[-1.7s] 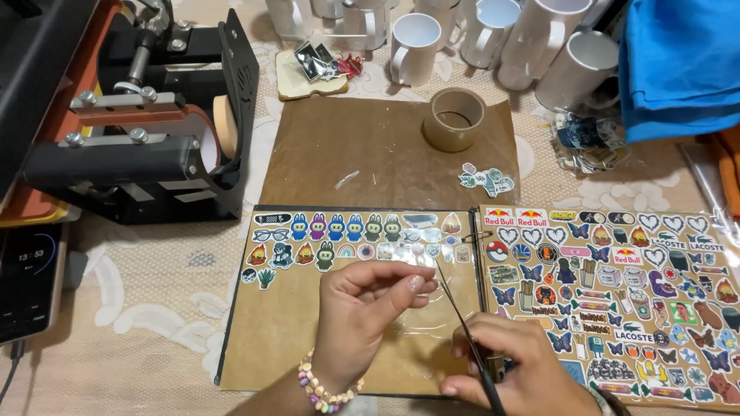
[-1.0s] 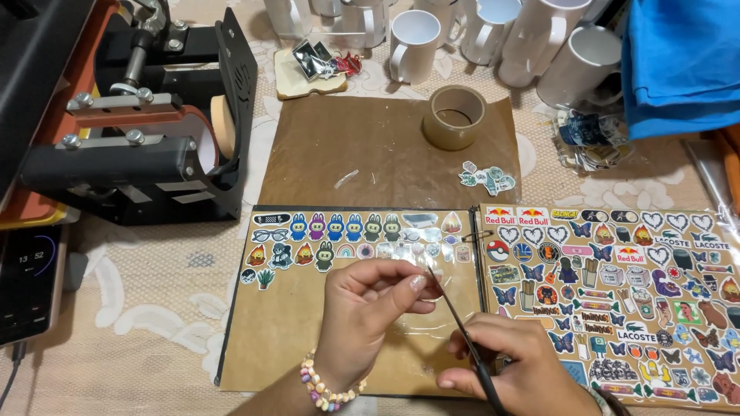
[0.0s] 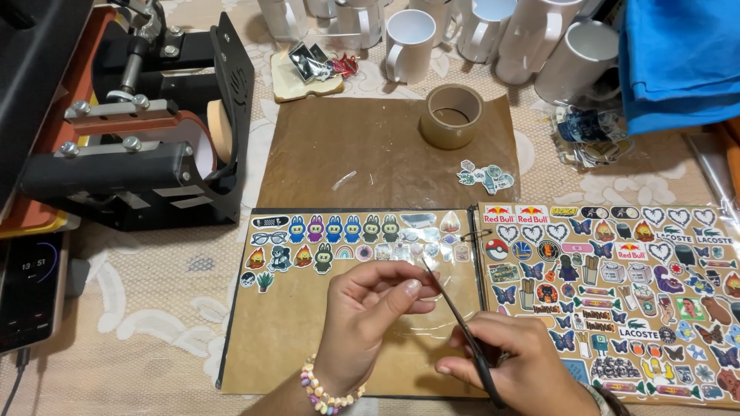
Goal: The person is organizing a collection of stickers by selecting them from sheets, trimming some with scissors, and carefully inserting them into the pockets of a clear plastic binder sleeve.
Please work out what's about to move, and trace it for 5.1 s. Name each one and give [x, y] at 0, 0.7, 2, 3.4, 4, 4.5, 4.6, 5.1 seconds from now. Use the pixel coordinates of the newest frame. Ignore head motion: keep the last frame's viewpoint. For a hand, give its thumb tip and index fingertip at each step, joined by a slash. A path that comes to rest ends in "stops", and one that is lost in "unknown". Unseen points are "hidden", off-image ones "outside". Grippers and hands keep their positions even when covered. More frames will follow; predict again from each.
black-handled scissors: [460, 324] [466, 310] [430, 328] stops
teal bottle sticker: [494, 178] [494, 178] hidden [453, 289] [450, 291] [439, 285] [426, 285] [338, 314]
short clear tape strip: [425, 270] [410, 246] [353, 211] hidden hidden [347, 226] [347, 212] hidden
left hand: [418, 287]/[424, 276] [413, 265]/[412, 245] [364, 252]/[342, 220] [439, 346]/[442, 355] [430, 328]/[423, 320] [419, 295]/[343, 236] [409, 291]/[346, 220] [339, 325]/[262, 272]
right hand: [438, 370]/[454, 346] [481, 324]/[471, 298] [494, 177]/[490, 167] [477, 290]/[472, 300] [474, 291]/[467, 301] [474, 283]/[452, 265] [471, 269]/[462, 252] [359, 303]/[364, 304]

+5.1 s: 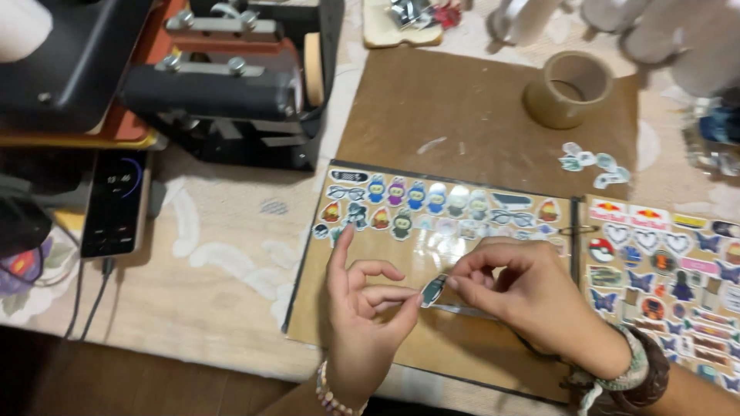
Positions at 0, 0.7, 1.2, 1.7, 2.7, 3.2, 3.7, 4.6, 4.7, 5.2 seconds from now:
teal bottle sticker: [432, 291] [348, 266] [347, 252] [450, 150] [336, 266] [310, 267] [309, 262] [315, 269] stops
left hand: [421, 301]/[348, 231] [340, 282]/[278, 232] [345, 293]/[310, 247] [341, 299]/[302, 246] [336, 308]/[257, 258] [336, 313]/[263, 269] [335, 308]/[281, 272] [340, 328]/[292, 240] [336, 309]/[295, 229] [518, 348]/[543, 297]
right hand: [449, 283]/[451, 285] [354, 248]/[357, 260] [354, 234]/[361, 240] [473, 136]/[471, 141] [343, 246]/[348, 252] [313, 249]/[323, 257] [316, 248]/[324, 254] [673, 201]/[668, 196] [650, 232]/[651, 227] [631, 362]/[595, 336]

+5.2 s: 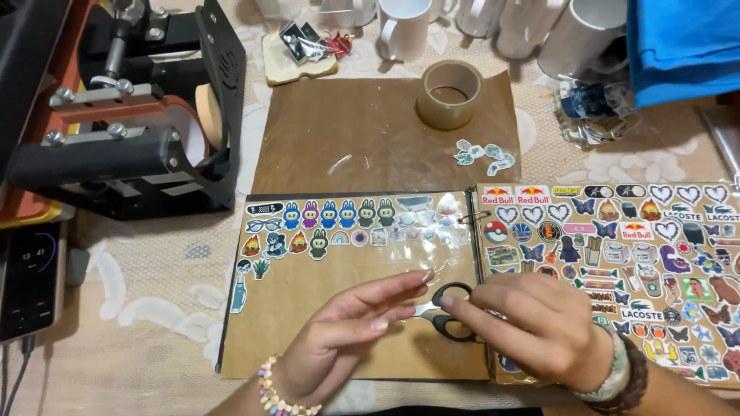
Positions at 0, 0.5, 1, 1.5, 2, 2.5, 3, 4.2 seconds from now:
small round grey sticker: [464, 146] [464, 146] [464, 146] [464, 146] [454, 146] [445, 204] [426, 328] [431, 342]
left hand: [390, 326]/[420, 276] [398, 332]/[431, 283] [405, 308]/[401, 242] [374, 259]/[378, 233] [370, 255]/[374, 233] [371, 261]/[375, 243] [410, 335]/[418, 320] [425, 345]/[421, 343]
right hand: [478, 316]/[452, 301] [460, 298]/[441, 283] [493, 237]/[475, 227] [465, 152]/[478, 128] [455, 152]/[474, 124] [466, 165]/[472, 153] [479, 372]/[483, 371] [463, 327]/[452, 356]

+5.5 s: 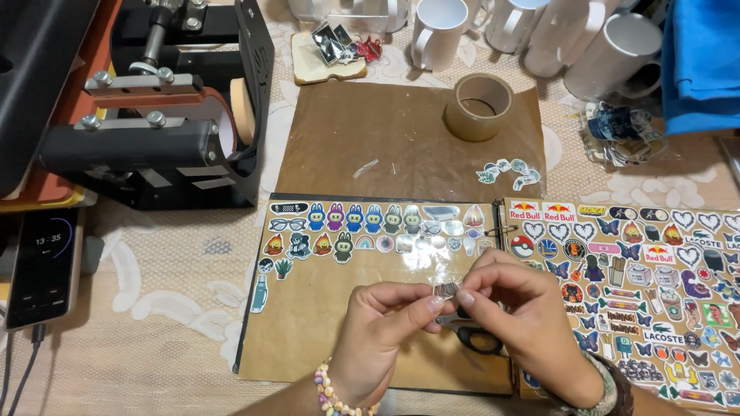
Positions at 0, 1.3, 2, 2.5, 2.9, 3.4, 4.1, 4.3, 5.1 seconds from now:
small round grey sticker: [445, 290] [303, 268] stops
long clear tape strip: hidden hidden hidden [225, 175] [221, 183] [319, 222] [485, 289] [490, 293] [488, 302]
left hand: [440, 305]/[440, 294] [320, 328]/[287, 274] [327, 332]/[295, 272] [321, 323]/[294, 276] [287, 317]/[275, 287] [256, 299]/[251, 299] [447, 279]/[457, 303] [468, 285]/[478, 300] [475, 307]/[479, 331]
right hand: [461, 292]/[462, 303] [310, 262]/[313, 271] [302, 251]/[306, 257] [225, 187]/[232, 176] [224, 184]/[232, 189] [286, 252]/[292, 257] [510, 285]/[501, 291] [519, 289]/[511, 294] [506, 296]/[480, 287]

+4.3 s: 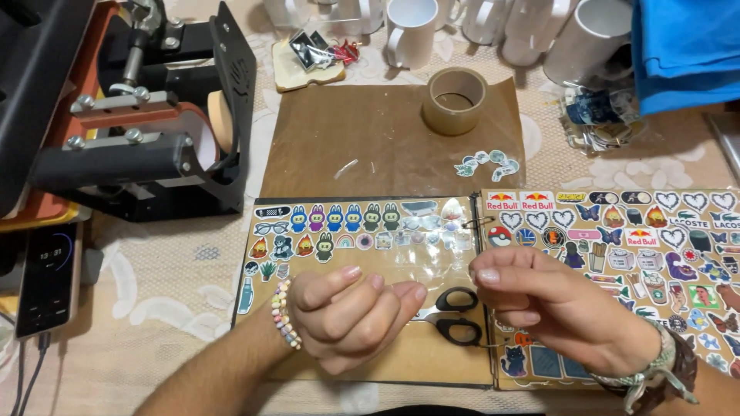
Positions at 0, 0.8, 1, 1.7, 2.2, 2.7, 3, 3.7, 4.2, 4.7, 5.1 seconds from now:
long clear tape strip: [453, 285] [443, 293] [438, 303] [451, 293] [456, 286] [459, 277] [461, 281] [466, 296] [474, 309] [464, 313] [463, 286]
left hand: [414, 278]/[421, 292] [416, 298]/[421, 322] [407, 300]/[414, 322] [426, 296]/[414, 220] [432, 287]/[429, 231] [437, 274]/[445, 268] [439, 277]/[446, 265] [430, 294]/[447, 268] [460, 326]/[463, 294] [458, 339]/[449, 294] [439, 299]/[440, 286]
right hand: [480, 280]/[474, 285] [468, 287]/[446, 280] [462, 299]/[458, 298] [468, 308]/[480, 291] [476, 290]/[479, 292] [486, 282]/[483, 283] [489, 294]/[488, 284] [505, 316]/[508, 304] [493, 315]/[503, 307] [492, 311]/[498, 305] [493, 298]/[507, 251]

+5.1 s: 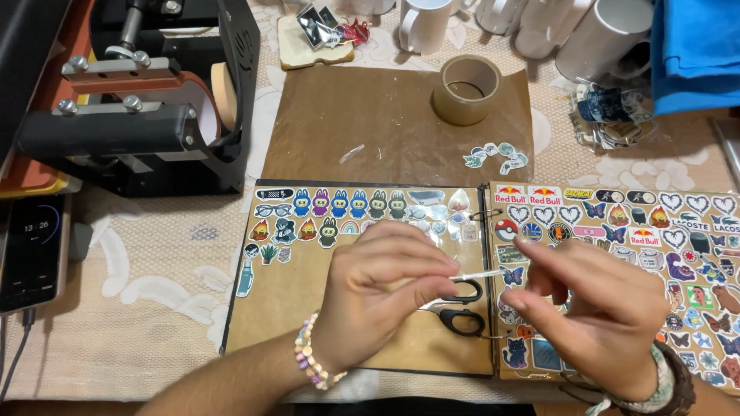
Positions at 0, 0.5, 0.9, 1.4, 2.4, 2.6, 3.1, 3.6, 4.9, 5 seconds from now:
black-handled scissors: [434, 304] [434, 304] [434, 304] [434, 304] [467, 276] [486, 292] [482, 297] [491, 266] [489, 278] [488, 279]
long clear tape strip: [480, 275] [470, 271] [467, 266] [470, 287] [438, 238] [449, 244] [448, 243] [464, 305] [448, 300] [449, 301]
left hand: [455, 287]/[456, 274] [422, 246]/[453, 271] [438, 276]/[443, 258] [464, 293]/[456, 279] [433, 261]/[432, 215] [431, 251]/[437, 242] [436, 250]/[440, 243] [467, 312]/[431, 246] [437, 296]/[430, 258] [435, 295]/[430, 255]
right hand: [505, 289]/[523, 243] [491, 276]/[491, 267] [487, 279]/[488, 270] [481, 295]/[483, 280] [473, 309]/[468, 275] [461, 348]/[477, 312] [457, 342]/[481, 324] [475, 290]/[494, 271] [490, 292]/[502, 264] [484, 295]/[497, 264]

